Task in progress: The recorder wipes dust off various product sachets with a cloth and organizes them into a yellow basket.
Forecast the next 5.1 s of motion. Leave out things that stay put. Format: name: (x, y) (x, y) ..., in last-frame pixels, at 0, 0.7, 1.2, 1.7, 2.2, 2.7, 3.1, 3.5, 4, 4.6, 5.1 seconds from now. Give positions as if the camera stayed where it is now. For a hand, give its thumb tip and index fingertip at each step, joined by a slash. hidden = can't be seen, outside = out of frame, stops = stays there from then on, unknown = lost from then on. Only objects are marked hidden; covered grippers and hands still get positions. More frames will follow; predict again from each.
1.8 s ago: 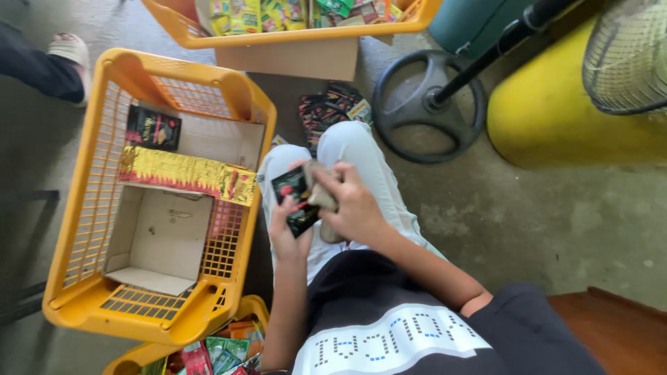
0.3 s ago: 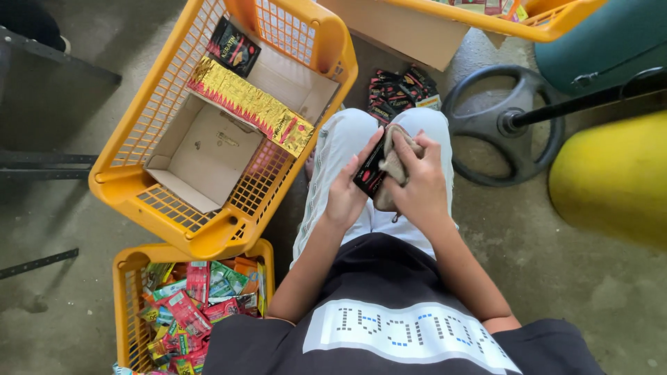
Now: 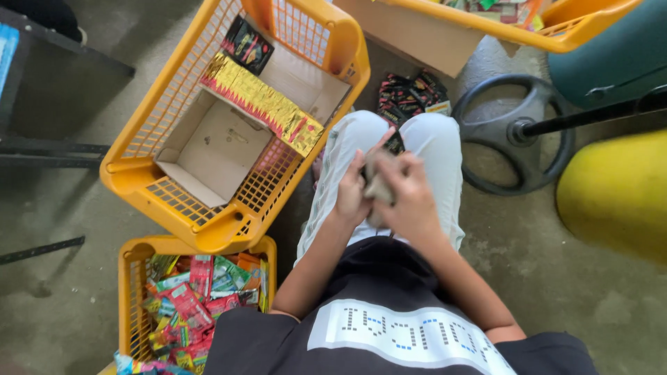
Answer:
brown and beige cloth: (378, 187) (389, 173) (414, 158) (406, 151) (423, 199) (425, 196) (408, 175) (383, 186) (420, 211) (417, 215) (511, 275)
black Keratin sachet: (390, 147) (374, 159) (385, 163) (387, 170) (369, 148) (385, 163) (379, 168) (379, 156) (373, 153) (389, 182) (299, 107)
left hand: (356, 149)/(390, 133) (352, 147)/(384, 133) (371, 167)/(392, 140) (383, 178)/(392, 149) (337, 142)/(359, 125) (359, 171)/(377, 158) (354, 151)/(395, 140) (351, 154)/(378, 149) (366, 162)/(365, 139) (391, 192)/(397, 173) (287, 113)/(280, 105)
right hand: (380, 200)/(380, 161) (385, 185)/(394, 145) (412, 154)/(428, 122) (395, 153)/(416, 130) (444, 170)/(413, 140) (426, 174)/(410, 157) (401, 162)/(418, 131) (372, 204)/(373, 178) (438, 198)/(418, 151) (413, 195)/(402, 180) (540, 241)/(504, 265)

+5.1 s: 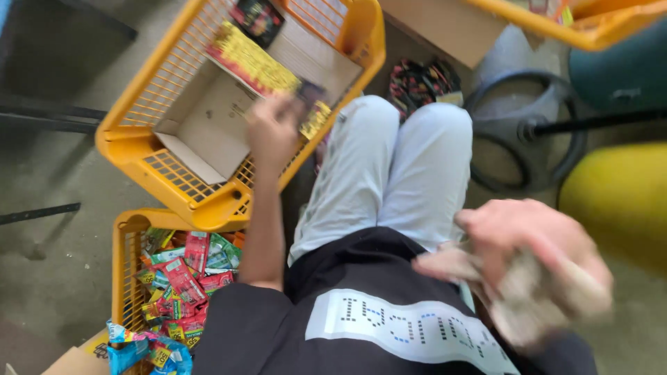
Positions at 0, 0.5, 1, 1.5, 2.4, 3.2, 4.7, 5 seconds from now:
brown and beige cloth: (511, 297) (513, 320) (508, 308) (502, 308) (500, 269) (492, 267) stops
black Keratin sachet: (306, 102) (262, 53) (270, 71) (280, 77) (274, 67) (278, 78) (273, 79) (268, 80)
left hand: (294, 107)/(288, 98) (251, 51)/(251, 41) (259, 69)/(258, 60) (270, 74)/(270, 64) (269, 65)/(266, 58) (274, 79)/(271, 71) (298, 103)/(294, 77) (291, 100)/(290, 74)
right hand: (545, 264)/(505, 286) (572, 265)/(591, 313) (566, 296)/(550, 262) (569, 316)/(536, 255) (520, 255)/(524, 252) (498, 255)/(496, 251) (498, 258)/(491, 256) (498, 260)/(490, 256)

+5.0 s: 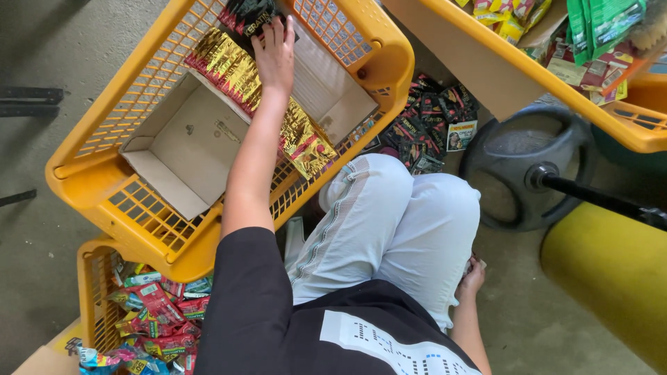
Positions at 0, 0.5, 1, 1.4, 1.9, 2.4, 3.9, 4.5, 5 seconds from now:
black Keratin sachet: (255, 18) (255, 18) (257, 23) (261, 27) (261, 29) (260, 29) (265, 29) (245, 30) (245, 30)
left hand: (285, 51)/(287, 14) (283, 51)/(281, 11) (283, 43)/(282, 13) (284, 50)/(286, 12) (275, 47)/(282, 12) (275, 46)/(279, 11) (282, 48)/(284, 45) (284, 184)/(277, 170) (297, 187)/(291, 172)
right hand: (475, 259)/(469, 252) (477, 258)/(470, 255) (476, 257)/(469, 254) (473, 259)/(466, 256) (474, 261)/(466, 259) (473, 261)/(465, 257) (471, 260)/(462, 258) (405, 164)/(424, 145) (405, 162)/(420, 156)

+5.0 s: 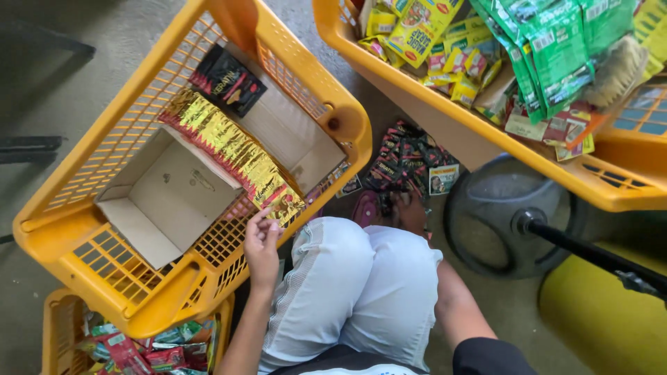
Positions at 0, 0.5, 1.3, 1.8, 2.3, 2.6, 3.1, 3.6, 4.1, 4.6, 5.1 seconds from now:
black Keratin sachet: hidden hidden outside (349, 360) outside outside (328, 370) (344, 335) outside outside outside
left hand: (273, 224)/(268, 210) (267, 238)/(269, 229) (345, 317)/(384, 328) (346, 349)/(388, 324) outside/(390, 339) outside/(392, 342) (332, 360)/(378, 326) (346, 320)/(383, 301) outside/(376, 338) outside/(356, 329) outside/(367, 343)
right hand: (395, 197)/(411, 190) (426, 217)/(435, 210) outside outside outside outside outside (368, 372)/outside outside outside outside

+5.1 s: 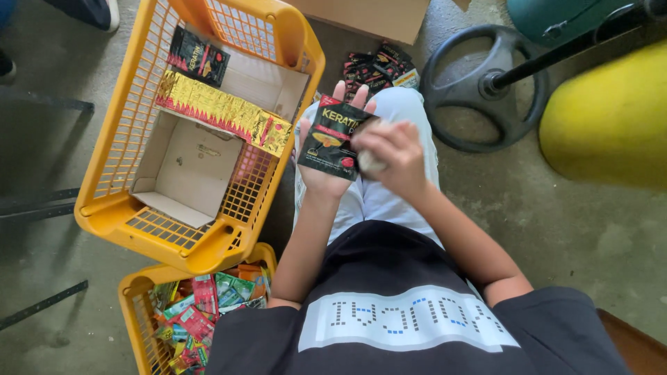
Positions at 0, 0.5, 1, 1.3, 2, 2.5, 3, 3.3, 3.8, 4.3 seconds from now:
brown and beige cloth: (370, 158) (342, 163) (356, 148) (383, 124) (344, 146) (349, 168) (348, 196) (369, 171) (373, 169) (405, 142)
black Keratin sachet: (335, 138) (336, 132) (335, 117) (360, 163) (329, 164) (342, 139) (346, 147) (350, 185) (357, 184) (342, 152)
left hand: (299, 118)/(343, 83) (303, 128)/(331, 91) (319, 127)/(351, 122) (345, 141)/(372, 127) (324, 137)/(341, 110) (329, 127)/(353, 94) (328, 141)/(340, 98) (343, 156)/(359, 120) (349, 157)/(374, 128) (313, 132)/(337, 100)
right hand: (362, 158)/(359, 142) (313, 190)/(315, 154) (338, 186)/(331, 148) (374, 111)/(380, 83) (332, 130)/(338, 117) (347, 165)/(346, 141) (335, 193)/(337, 178) (357, 161)/(360, 141) (362, 158)/(365, 137) (401, 129)/(402, 112)

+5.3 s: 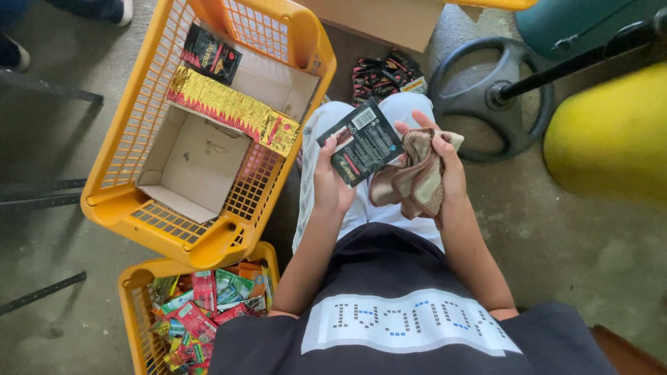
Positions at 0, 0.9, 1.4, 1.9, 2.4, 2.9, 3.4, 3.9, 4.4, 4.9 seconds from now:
brown and beige cloth: (415, 175) (373, 129) (383, 129) (392, 113) (361, 138) (406, 93) (348, 162) (352, 170) (357, 164) (356, 178)
black Keratin sachet: (361, 142) (370, 155) (378, 155) (386, 154) (371, 159) (356, 164) (345, 138) (352, 146) (347, 154) (355, 152)
left hand: (329, 139)/(343, 128) (340, 163)/(369, 125) (361, 167)/(382, 134) (345, 147)/(382, 125) (329, 159)/(348, 132) (322, 138)/(366, 116) (316, 125)/(355, 99) (337, 137)/(358, 114) (338, 139)/(358, 111) (337, 139)/(365, 114)
right hand: (439, 137)/(416, 114) (383, 113)/(372, 94) (401, 122)/(392, 92) (395, 87)/(391, 79) (313, 184)/(314, 150) (411, 66)/(416, 56) (339, 168)/(333, 152) (343, 171)/(337, 150) (349, 172)/(345, 149) (347, 183)/(338, 162)

